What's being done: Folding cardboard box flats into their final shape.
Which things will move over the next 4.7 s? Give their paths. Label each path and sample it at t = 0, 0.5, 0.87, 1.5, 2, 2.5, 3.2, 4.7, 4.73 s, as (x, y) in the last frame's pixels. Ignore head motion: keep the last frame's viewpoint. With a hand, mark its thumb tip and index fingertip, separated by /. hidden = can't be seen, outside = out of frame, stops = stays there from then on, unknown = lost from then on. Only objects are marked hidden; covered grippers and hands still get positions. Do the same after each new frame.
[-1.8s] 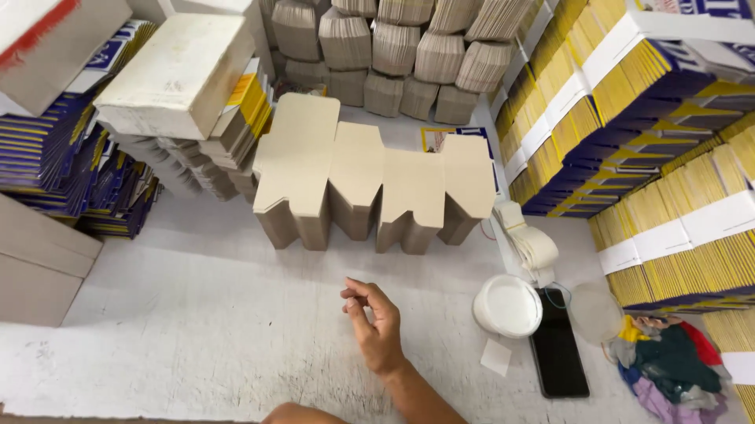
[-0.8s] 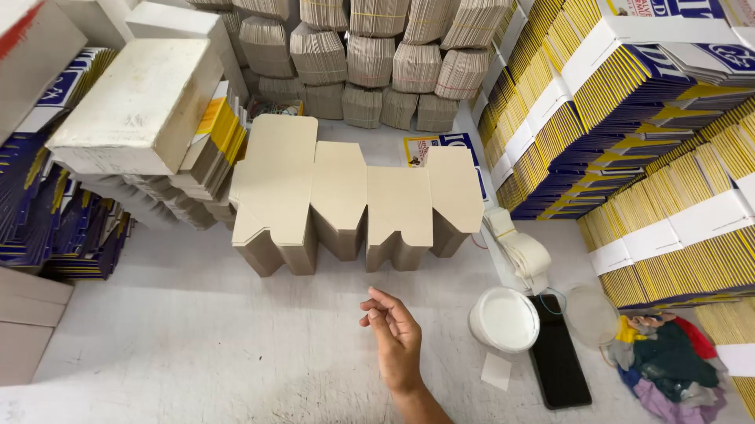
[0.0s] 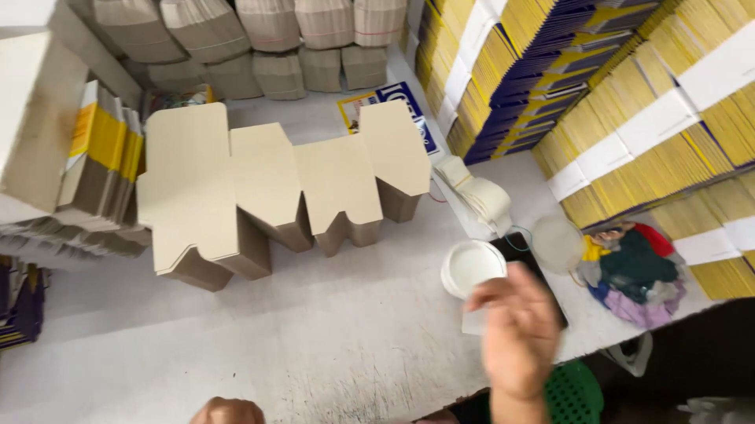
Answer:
black smartphone: (525, 269) (531, 293) (528, 293) (533, 275) (519, 262) (522, 275) stops
printed cardboard box flat: (289, 174) (289, 174) (289, 174) (289, 174) (289, 174) (289, 174) (289, 174) (300, 306) (302, 300)
right hand: (504, 312)/(514, 269) (520, 317)/(576, 283) (506, 315)/(550, 272) (506, 302)/(565, 271) (498, 286)/(557, 257) (540, 290)/(580, 274) (564, 294)/(594, 283) (359, 331)/(351, 323) (364, 325)/(361, 316)

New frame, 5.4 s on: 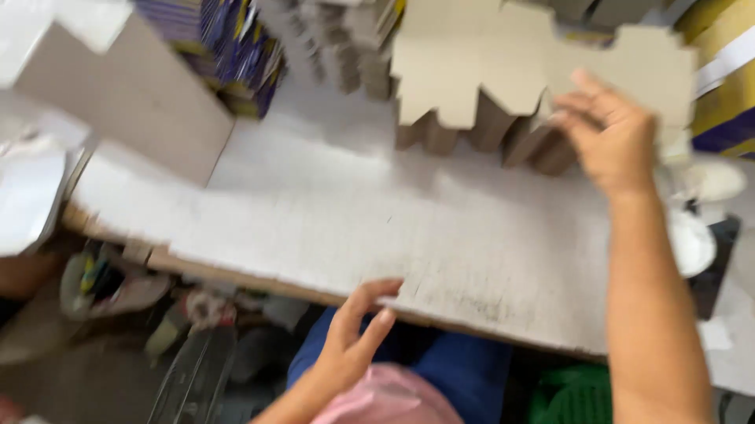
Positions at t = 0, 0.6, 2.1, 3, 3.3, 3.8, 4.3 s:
printed cardboard box flat: (543, 65) (431, 269) (452, 278) (453, 271) (453, 270) (446, 262) (435, 257)
left hand: (389, 305)/(396, 271) (366, 293)/(361, 263) (420, 325)/(411, 259) (423, 327)/(419, 259) (422, 327)/(419, 257) (425, 345)/(416, 250) (462, 318)/(446, 255)
right hand: (564, 109)/(581, 70) (450, 332)/(480, 284) (653, 265)/(669, 251) (471, 274)/(461, 258) (472, 303)/(460, 289) (512, 293)/(543, 249) (471, 276)/(487, 237)

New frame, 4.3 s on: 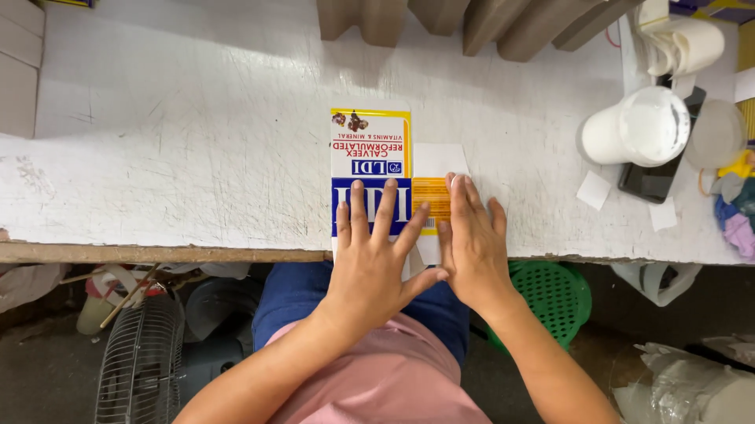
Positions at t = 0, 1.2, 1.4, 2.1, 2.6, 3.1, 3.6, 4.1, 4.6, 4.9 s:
printed cardboard box flat: (403, 205) (408, 146) (408, 146) (408, 146) (408, 146) hidden hidden hidden hidden hidden
printed cardboard box flat: hidden (402, 211) (411, 219) (422, 216) (424, 217) (416, 215) (408, 213) (410, 212) (408, 215) (410, 239)
printed cardboard box flat: hidden hidden hidden hidden hidden hidden hidden outside outside (405, 160)
left hand: (442, 271)/(417, 201) (416, 301)/(392, 246) (372, 281)/(367, 232) (402, 283)/(386, 210) (401, 283)/(386, 209) (414, 290)/(382, 209) (431, 255)/(429, 205) (434, 260)/(429, 208) (431, 259)/(426, 207) (430, 253)/(423, 209)
right hand: (446, 220)/(462, 174) (446, 244)/(472, 197) (443, 249)/(485, 191) (447, 220)/(431, 203) (459, 260)/(432, 245) (476, 240)/(498, 186) (450, 234)/(470, 185) (532, 11)/outside (538, 5)/outside (477, 225)/(461, 181)

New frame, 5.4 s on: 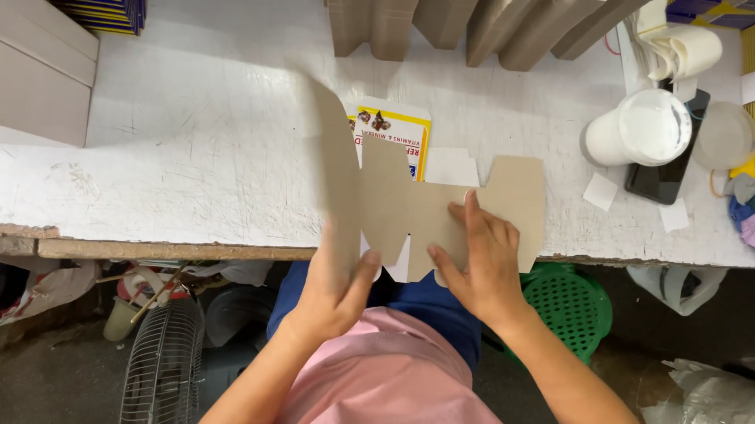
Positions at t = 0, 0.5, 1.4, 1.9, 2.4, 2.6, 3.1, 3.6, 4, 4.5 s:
printed cardboard box flat: (413, 212) (424, 212) (420, 207) (406, 204) (410, 204) (408, 206) (409, 203) (402, 207) (387, 124) (387, 124)
printed cardboard box flat: hidden hidden hidden hidden hidden outside outside outside (409, 198) (437, 204)
left hand: (381, 272)/(372, 219) (394, 273)/(385, 206) (409, 280)/(380, 202) (409, 244)/(402, 197) (431, 250)/(428, 198) (429, 250)/(426, 199) (429, 250)/(426, 197) (426, 250)/(422, 197) (427, 244)/(420, 219) (394, 251)/(392, 189)
right hand: (436, 247)/(473, 191) (450, 224)/(432, 202) (533, 234)/(546, 185) (439, 236)/(457, 188) (500, 21)/outside (535, 33)/outside outside outside (446, 248)/(456, 191) (453, 245)/(490, 190)

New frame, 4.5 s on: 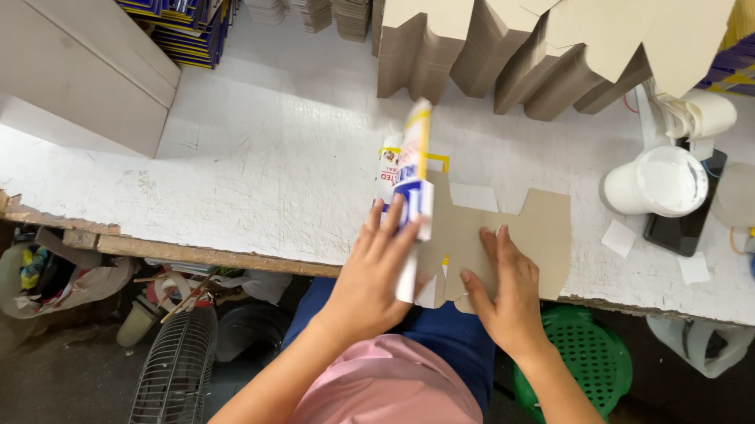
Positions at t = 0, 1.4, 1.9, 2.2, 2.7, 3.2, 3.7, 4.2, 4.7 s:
printed cardboard box flat: (454, 236) (446, 236) (447, 227) (447, 223) (449, 221) (445, 221) (445, 219) (448, 217) (446, 226)
left hand: (411, 277)/(415, 218) (430, 309)/(402, 225) (345, 320)/(332, 329) (386, 307)/(371, 308) (464, 311)/(451, 304) (434, 300)/(427, 291) (434, 290)/(430, 277) (432, 273)/(433, 260) (416, 344)/(404, 276)
right hand: (467, 276)/(505, 225) (434, 223)/(464, 171) (410, 230)/(447, 175) (408, 232)/(446, 171) (408, 231)/(444, 169) (407, 230)/(441, 169) (406, 229)/(439, 169) (407, 227)/(439, 168) (462, 211)/(474, 165)

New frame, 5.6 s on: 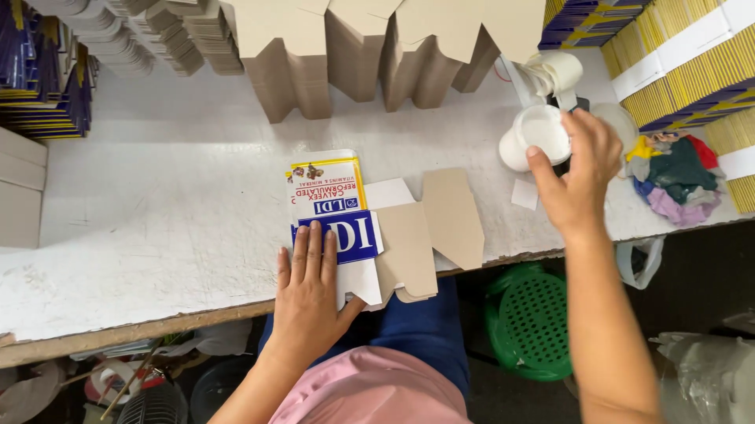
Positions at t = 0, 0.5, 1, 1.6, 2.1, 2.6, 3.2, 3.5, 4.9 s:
printed cardboard box flat: (377, 236) (377, 234) (377, 236) (376, 236) (374, 235) (369, 233) (361, 232) (365, 239) (388, 198)
printed cardboard box flat: (399, 9) (399, 9) (399, 9) (399, 9) (399, 9) (399, 9) (399, 9) (396, 29) (364, 232)
left hand: (361, 294)/(326, 233) (363, 295)/(334, 234) (366, 296)/(333, 235) (366, 300)/(337, 236) (368, 300)/(337, 235) (367, 292)/(334, 237) (394, 275)/(380, 227) (397, 278)/(383, 231) (349, 301)/(325, 237)
right hand: (529, 155)/(556, 119) (518, 164)/(540, 138) (562, 171)/(553, 154) (396, 235)/(382, 221) (408, 258)/(385, 248) (446, 237)/(450, 191) (400, 250)/(407, 199) (384, 94)/(386, 23) (392, 274)/(419, 201)

